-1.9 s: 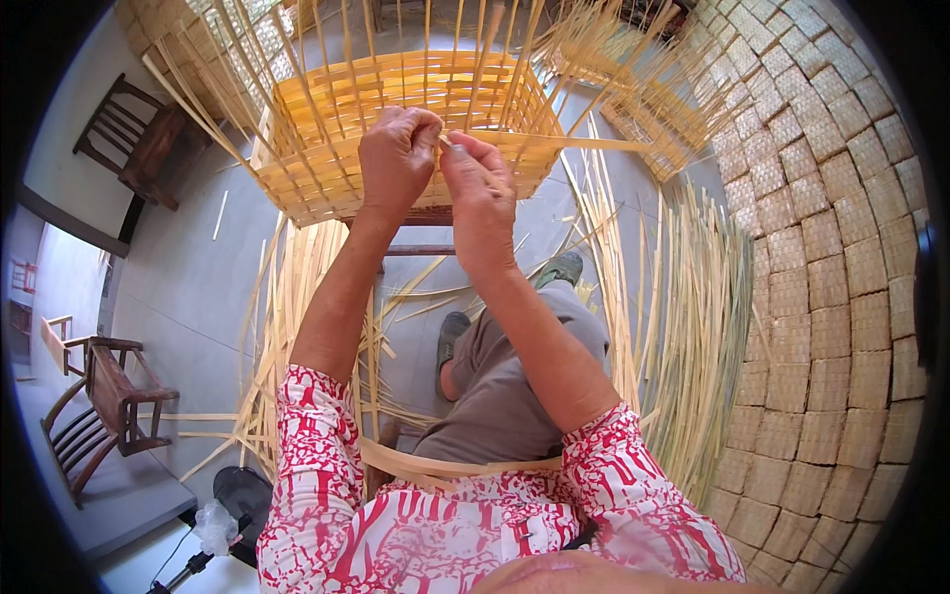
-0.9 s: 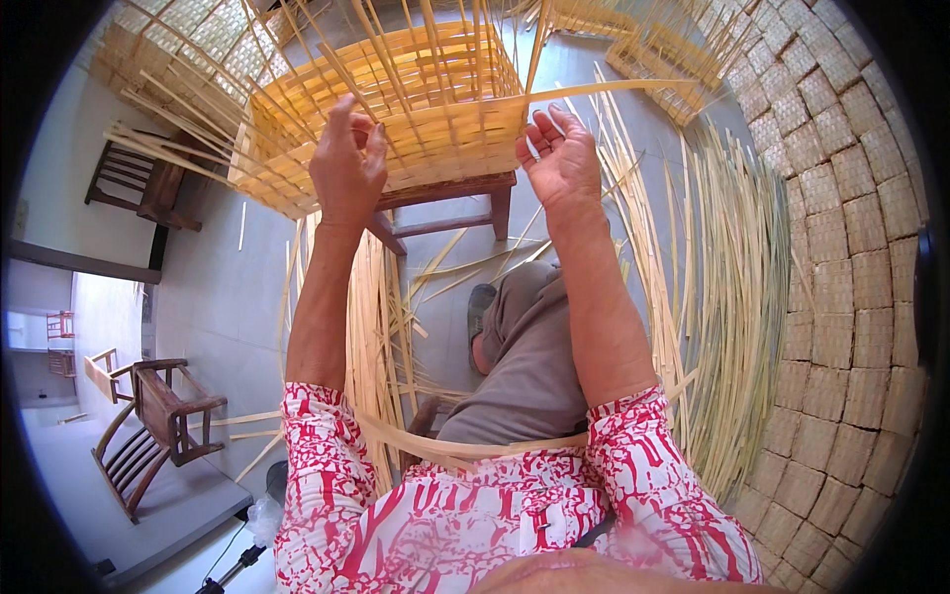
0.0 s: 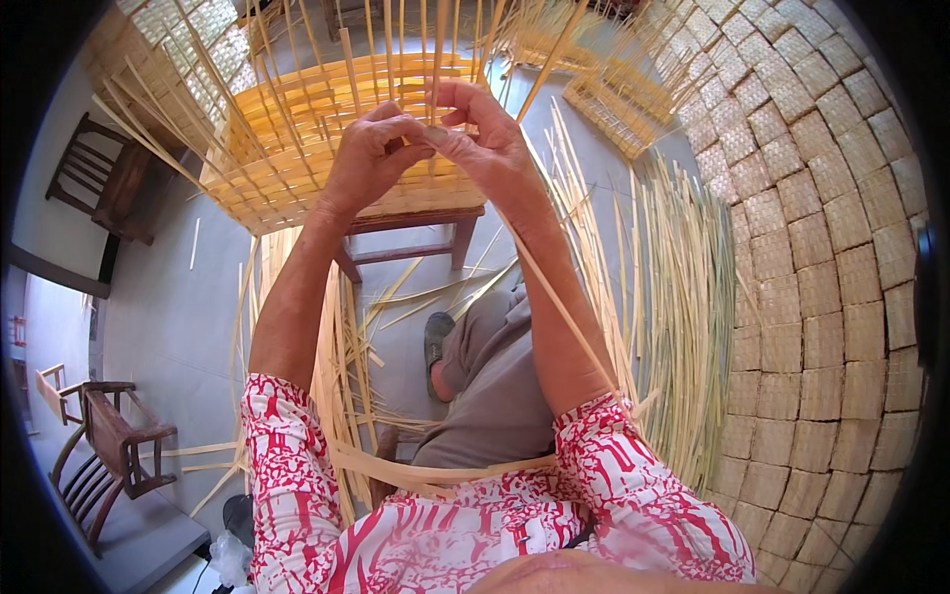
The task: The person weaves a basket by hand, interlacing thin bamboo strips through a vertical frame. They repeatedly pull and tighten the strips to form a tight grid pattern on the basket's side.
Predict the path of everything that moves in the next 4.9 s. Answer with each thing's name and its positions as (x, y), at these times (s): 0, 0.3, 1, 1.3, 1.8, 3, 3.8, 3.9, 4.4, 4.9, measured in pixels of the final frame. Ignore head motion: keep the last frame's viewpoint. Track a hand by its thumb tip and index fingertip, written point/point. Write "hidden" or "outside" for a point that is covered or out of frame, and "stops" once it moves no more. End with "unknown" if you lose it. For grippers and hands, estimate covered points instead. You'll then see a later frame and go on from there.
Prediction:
woven yellow bamboo basket: (349, 141) (361, 139) (359, 147) (351, 147) (334, 166) (408, 235) (344, 149) (342, 143) (329, 129) (335, 130)
thin bamboo weaving strip: (527, 260) (524, 249) (584, 85) (512, 137) (546, 198) (400, 227) (411, 141) (411, 131) (494, 260) (495, 235)
left hand: (430, 149)/(428, 139) (435, 149)/(433, 141) (430, 122)/(430, 118) (411, 128)/(416, 120) (387, 191)/(391, 165) (381, 235)/(386, 215) (349, 201)/(346, 197) (351, 199)/(349, 196) (360, 200)/(356, 194) (355, 206)/(352, 198)
right hand: (427, 129)/(437, 89) (525, 118)/(523, 116) (592, 139)/(569, 133) (487, 146)/(555, 93) (436, 184)/(437, 181) (411, 225)/(437, 207) (422, 162)/(412, 158) (436, 146)/(423, 140) (367, 174)/(356, 139) (409, 125)/(394, 128)

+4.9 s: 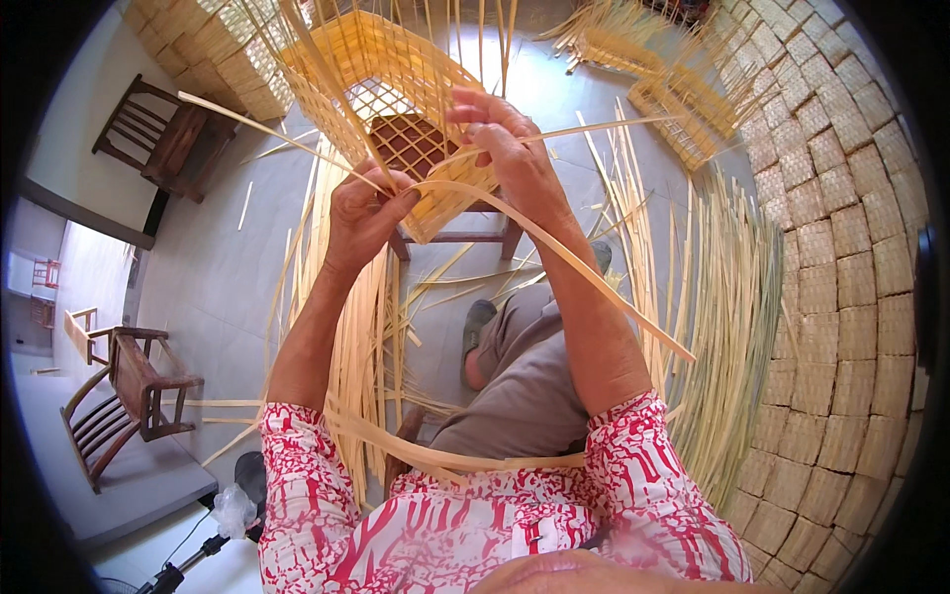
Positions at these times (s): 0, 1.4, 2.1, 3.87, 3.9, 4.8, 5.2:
woven yellow bamboo basket: (398, 119) (406, 118) (397, 166) (438, 197) (439, 197) (456, 132) (470, 120)
thin bamboo weaving strip: (549, 241) (512, 98) (402, 162) (436, 207) (437, 207) (462, 136) (467, 130)
left hand: (413, 195)/(411, 186) (408, 174)/(404, 179) (335, 181)/(330, 159) (424, 211)/(430, 201) (422, 212)/(429, 202) (390, 171)/(387, 173) (401, 168)/(392, 172)
right hand: (473, 123)/(458, 123) (583, 76)/(566, 84) (497, 144)/(491, 142) (449, 195)/(470, 185) (447, 196)/(471, 187) (487, 160)/(488, 158) (452, 168)/(441, 157)

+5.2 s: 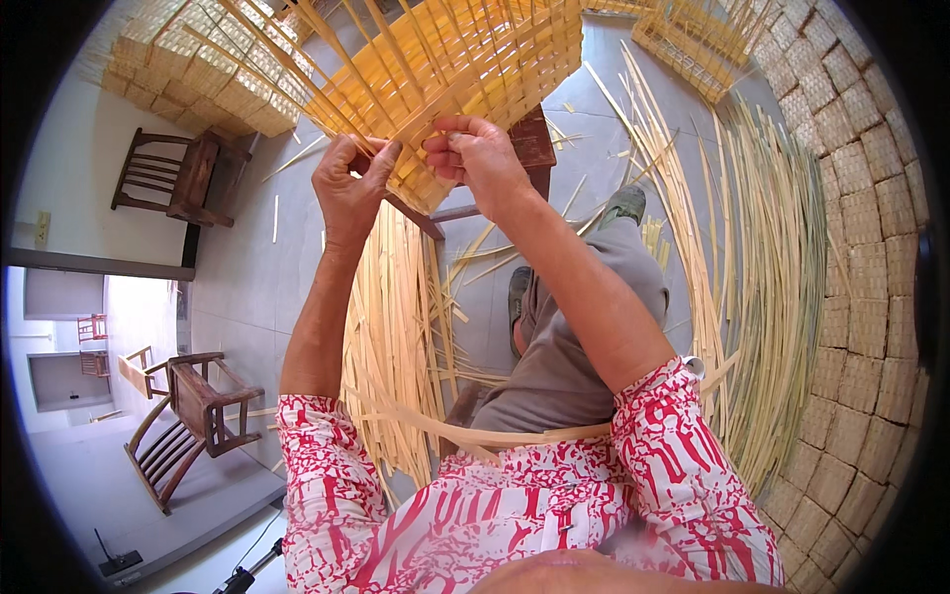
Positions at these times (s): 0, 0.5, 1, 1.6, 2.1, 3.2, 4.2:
woven yellow bamboo basket: (453, 82) (430, 80) (435, 82) (437, 98) (450, 96) (460, 103) (414, 146)
thin bamboo weaving strip: (453, 92) (458, 111) (475, 92) (440, 86) (457, 83) (455, 82) hidden
left hand: (393, 145)/(386, 151) (404, 149)/(397, 147) (402, 140)/(402, 123) (401, 130)/(408, 112) (400, 130)/(406, 110) (394, 133)/(409, 110) (301, 161)/(280, 138)
right hand: (448, 133)/(436, 126) (445, 92)/(434, 87) (443, 91)/(434, 101) (449, 56)/(473, 41) (492, 45)/(485, 46) (521, 54)/(494, 49) (474, 69)/(466, 63)

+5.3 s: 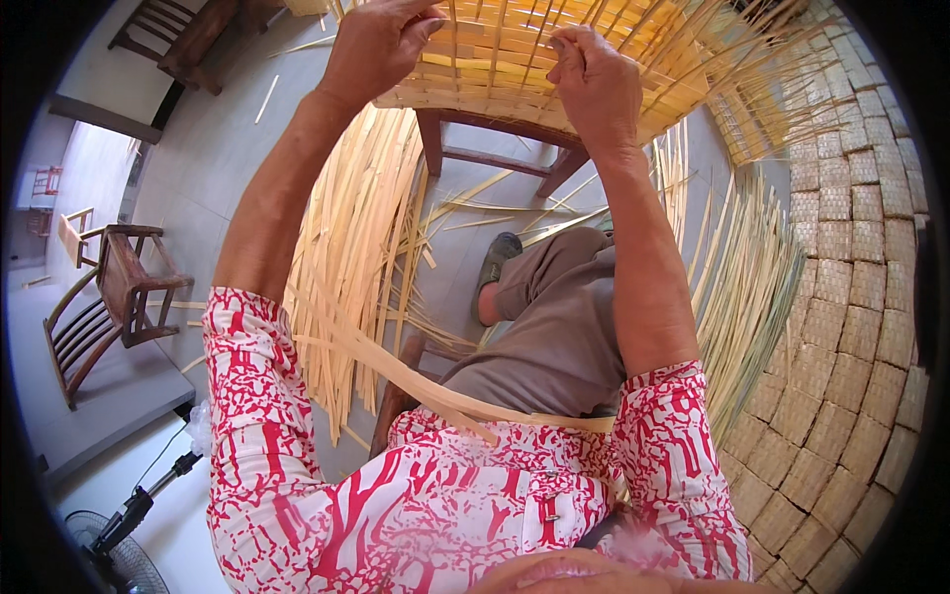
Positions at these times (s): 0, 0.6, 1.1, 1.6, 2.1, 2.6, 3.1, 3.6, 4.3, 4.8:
woven yellow bamboo basket: (520, 59) (523, 55) (516, 65) (517, 72) (517, 78) (520, 45) (547, 37) (463, 19) outside outside
long flat bamboo strip: (482, 411) (482, 411) (482, 411) (482, 411) (482, 411) (482, 411) (482, 411) (482, 411) (482, 411) (577, 425)
left hand: (441, 14)/(452, 3) (440, 99)/(442, 76) (478, 93)/(504, 51) (470, 103)/(500, 61) (473, 121)/(494, 82) (400, 133)/(406, 115) outside (278, 70)/(298, 72) (499, 253)/(490, 248) (404, 442)/(402, 418)
right hand: (560, 40)/(557, 33) (630, 61)/(631, 44) (597, 49)/(601, 40) (613, 50)/(602, 49) (609, 51)/(598, 48) (596, 66)/(601, 39) (601, 71)/(613, 47) (567, 94)/(575, 67) (593, 82)/(586, 70) (723, 274)/(721, 261)

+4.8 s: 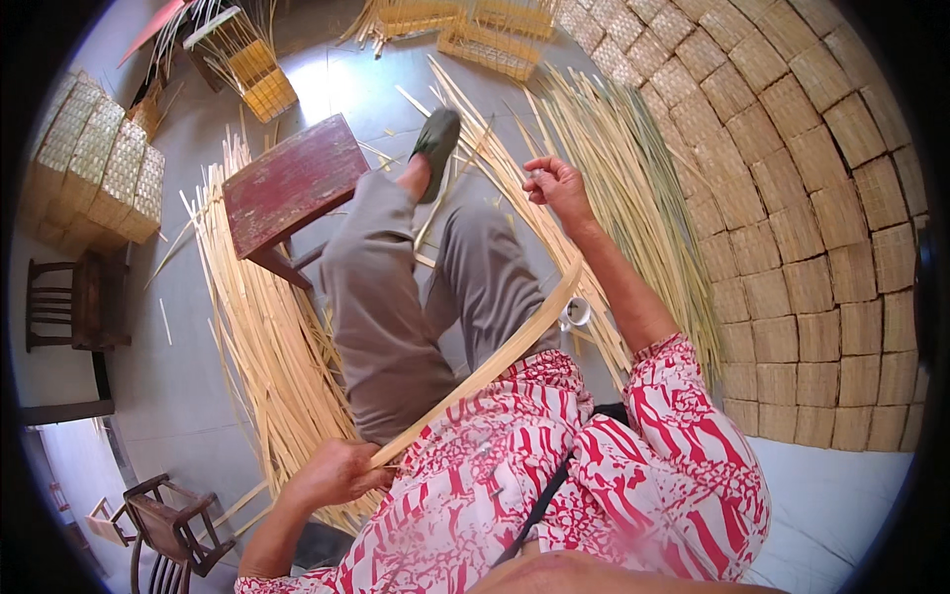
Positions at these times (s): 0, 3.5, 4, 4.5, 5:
open bamboo basket frame: (490, 45) (301, 183) (278, 222) stops
long flat bamboo strip: hidden (383, 377) (383, 377) (348, 379) (345, 363)
long flat bamboo strip: (482, 376) (390, 405) (390, 405) (350, 430) (325, 425)
long flat bamboo strip: hidden (384, 422) (384, 422) (368, 433) (363, 416)
left hand: (393, 481)/(382, 467) (285, 206)/(270, 200) (277, 220)/(267, 202) (379, 444)/(364, 427) (326, 423)/(313, 409)
right hand: (536, 174)/(526, 168) outside (549, 14)/(503, 23) (473, 345)/(458, 321) (442, 339)/(451, 328)

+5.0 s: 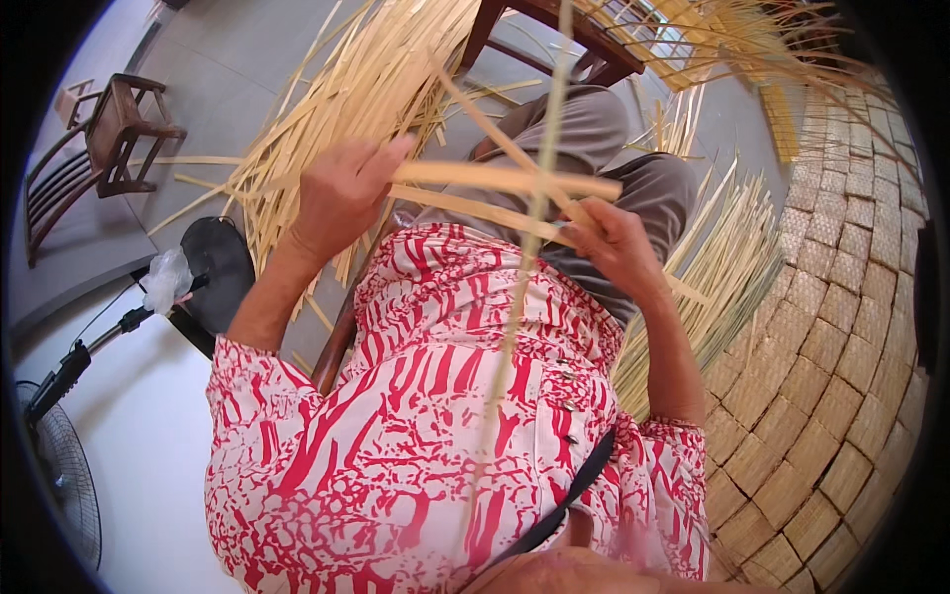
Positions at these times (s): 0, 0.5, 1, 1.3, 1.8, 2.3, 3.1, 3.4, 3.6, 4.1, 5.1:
open bamboo basket frame: (675, 37) (675, 37) (675, 37) (675, 37) (675, 37) (675, 37) (675, 37) (675, 37) (675, 37) (675, 37) outside
long flat bamboo strip: (512, 148) (556, 165) (590, 124) (607, 110) (635, 90) (607, 135) (545, 204) stops
long flat bamboo strip: (490, 177) (504, 255) (504, 255) (504, 255) (504, 255) (504, 255) (504, 255) (569, 260) (596, 262) (694, 149) (637, 61)
long flat bamboo strip: (475, 209) (476, 251) (476, 251) (476, 251) (476, 251) (476, 251) (511, 264) (528, 255) (513, 260) stops
left hand: (397, 170)/(406, 145) (688, 308)/(685, 282) (671, 207)/(683, 160) (593, 109)/(579, 88) (582, 51)/(584, 42) (470, 66)/(481, 46) (429, 257)/(431, 227) (477, 251)/(473, 226) (494, 246)/(473, 233) (551, 99)/(512, 88) outside
right hand: (571, 231)/(583, 232) (584, 198)/(601, 155) (717, 214)/(709, 193) (763, 229)/(760, 222) (776, 312)/(774, 305) (752, 280)/(748, 276) (602, 222)/(602, 195) (604, 278)/(574, 262) (597, 307)/(589, 275) (766, 281)/(763, 282) (650, 81)/(642, 75)

